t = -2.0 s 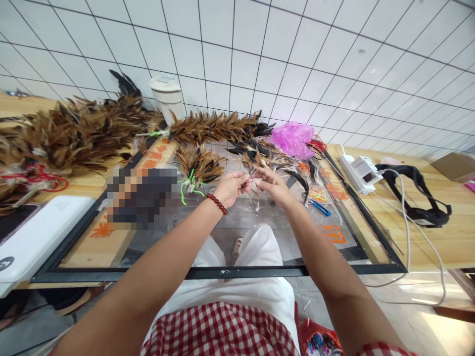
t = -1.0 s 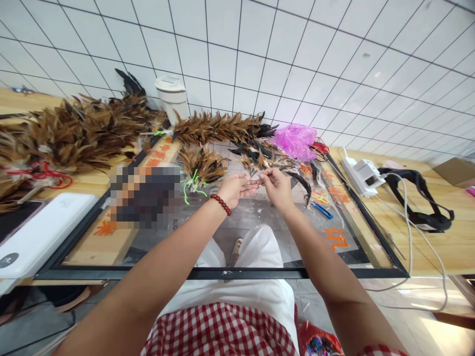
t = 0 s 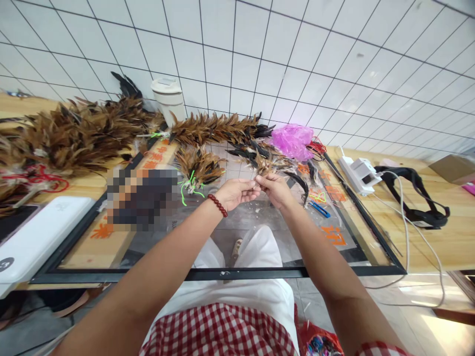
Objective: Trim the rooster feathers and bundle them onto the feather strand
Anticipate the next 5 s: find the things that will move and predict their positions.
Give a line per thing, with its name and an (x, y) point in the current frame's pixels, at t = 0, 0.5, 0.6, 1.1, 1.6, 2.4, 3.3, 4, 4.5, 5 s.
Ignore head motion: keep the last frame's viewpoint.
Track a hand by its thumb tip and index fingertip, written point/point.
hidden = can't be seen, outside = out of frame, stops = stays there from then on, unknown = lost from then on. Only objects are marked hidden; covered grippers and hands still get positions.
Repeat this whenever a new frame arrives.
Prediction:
small bunch of brown rooster feathers: (263, 169) (251, 166) (249, 164) (228, 158) (232, 157) (233, 157) (225, 158) (243, 164) (244, 164) (236, 158)
left hand: (257, 184)/(258, 186) (256, 179)/(255, 180) (253, 176)/(252, 178) (239, 164)/(238, 168) (241, 165)/(239, 170) (237, 168)/(239, 172) (232, 165)/(233, 169) (243, 174)/(244, 178) (243, 175)/(243, 179) (239, 168)/(238, 172)
right hand: (255, 178)/(259, 182) (250, 184)/(256, 162) (254, 181)/(260, 161) (253, 193)/(251, 190) (261, 182)/(256, 179) (274, 170)/(274, 162) (243, 179)/(236, 179) (247, 176)/(244, 176) (256, 170)/(251, 167) (250, 175)/(247, 175)

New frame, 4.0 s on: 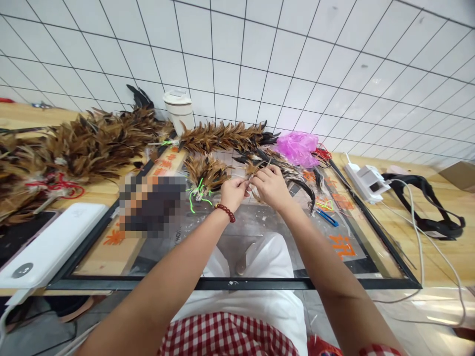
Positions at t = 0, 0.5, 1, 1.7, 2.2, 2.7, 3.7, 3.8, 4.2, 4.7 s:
small bunch of brown rooster feathers: (250, 172) (251, 172) (244, 167) (248, 170) (246, 164) (249, 168) (245, 164) (244, 162) (244, 162) (248, 171)
single brown feather: hidden hidden hidden hidden hidden hidden (258, 196) (257, 195) (257, 171) (261, 179)
right hand: (254, 184)/(252, 183) (263, 177)/(258, 175) (257, 183)/(254, 183) (269, 176)/(265, 173) (272, 181)/(263, 176) (261, 181)/(255, 182) (259, 190)/(265, 193) (257, 193)/(264, 197) (260, 180)/(261, 184) (266, 175)/(265, 177)

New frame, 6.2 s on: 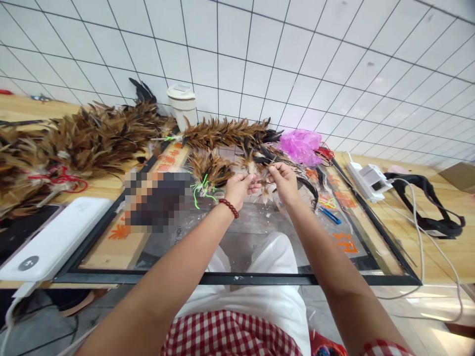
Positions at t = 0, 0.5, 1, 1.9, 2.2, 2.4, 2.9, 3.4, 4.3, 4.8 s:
small bunch of brown rooster feathers: (250, 163) (261, 166) (249, 162) (239, 158) (249, 163) (256, 166) (255, 164) (257, 164) (253, 166) (268, 172)
left hand: (257, 175)/(256, 178) (263, 182)/(262, 186) (256, 172)/(254, 173) (248, 169)/(247, 172) (256, 176)/(255, 179) (260, 180)/(260, 181) (259, 177)/(259, 181) (260, 179)/(260, 180) (259, 177)/(259, 179) (271, 187)/(269, 193)
right hand: (270, 167)/(271, 171) (265, 169)/(267, 173) (255, 181)/(254, 172) (268, 173)/(271, 174) (267, 169)/(269, 169) (267, 169)/(269, 170) (259, 176)/(260, 177) (263, 174)/(265, 176) (257, 182)/(260, 167) (267, 180)/(267, 182)

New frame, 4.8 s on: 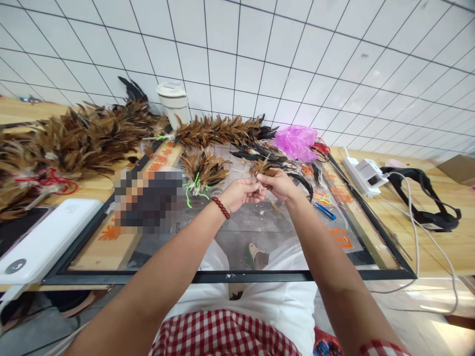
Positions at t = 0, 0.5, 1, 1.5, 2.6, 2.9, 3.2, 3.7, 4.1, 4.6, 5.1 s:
small bunch of brown rooster feathers: (260, 169) (248, 161) (239, 159) (248, 162) (232, 158) (233, 157) (237, 158) (242, 158) (239, 157) (244, 160) (252, 164)
left hand: (263, 185)/(262, 190) (254, 172)/(252, 177) (247, 170)/(246, 173) (252, 174)/(250, 178) (241, 167)/(240, 171) (242, 169)/(241, 172) (244, 168)/(244, 172) (249, 170)/(246, 173) (246, 169)/(244, 171) (251, 170)/(249, 173) (256, 178)/(255, 180)
right hand: (258, 177)/(259, 180) (258, 176)/(260, 176) (259, 176)/(265, 178) (255, 171)/(259, 174) (257, 184)/(251, 182) (265, 176)/(261, 177) (263, 169)/(264, 169) (258, 176)/(258, 172) (259, 175)/(261, 170) (249, 174)/(257, 167) (254, 180)/(254, 176)

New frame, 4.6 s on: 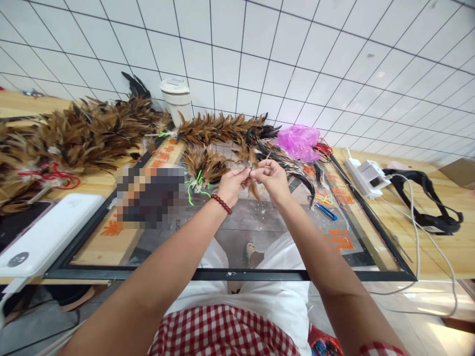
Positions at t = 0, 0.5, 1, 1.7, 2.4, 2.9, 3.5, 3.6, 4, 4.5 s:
small bunch of brown rooster feathers: (247, 158) (254, 162) (264, 165) (251, 161) (265, 168) (233, 153) (258, 167) (258, 166) (255, 161) (240, 155)
left hand: (253, 169)/(251, 171) (259, 176)/(257, 179) (264, 180)/(263, 185) (257, 173)/(256, 177) (261, 182)/(265, 185) (239, 164)/(241, 166) (250, 178)/(252, 185) (253, 178)/(254, 185) (256, 174)/(255, 180) (247, 167)/(248, 171)
right hand: (252, 172)/(260, 165) (257, 178)/(256, 175) (258, 174)/(262, 179) (251, 179)/(256, 152) (256, 176)/(258, 177) (254, 180)/(256, 181) (262, 175)/(259, 175) (265, 174)/(260, 173) (276, 167)/(269, 163) (269, 186)/(262, 185)

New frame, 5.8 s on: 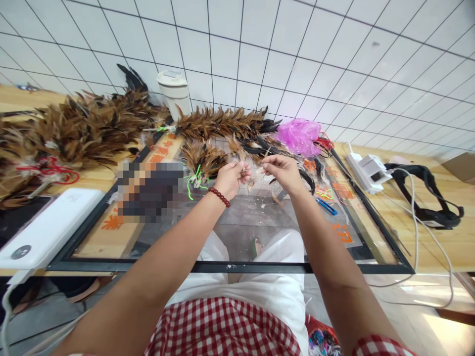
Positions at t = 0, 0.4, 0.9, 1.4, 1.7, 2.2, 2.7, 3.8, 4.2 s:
small bunch of brown rooster feathers: (237, 149) (247, 156) (242, 155) (243, 151) (261, 158) (243, 146) (223, 144) (244, 150) (259, 159)
left hand: (245, 162)/(246, 165) (252, 166)/(253, 168) (248, 165)/(249, 166) (254, 165)/(252, 171) (263, 177)/(259, 181) (249, 161)/(249, 165) (230, 156)/(233, 159) (247, 163)/(247, 168) (256, 171)/(254, 177)
right hand: (263, 164)/(261, 162) (269, 160)/(265, 160) (250, 175)/(250, 162) (251, 173)/(250, 167) (258, 169)/(260, 178) (258, 164)/(258, 169) (245, 180)/(242, 182) (257, 167)/(261, 172) (255, 167)/(259, 173)

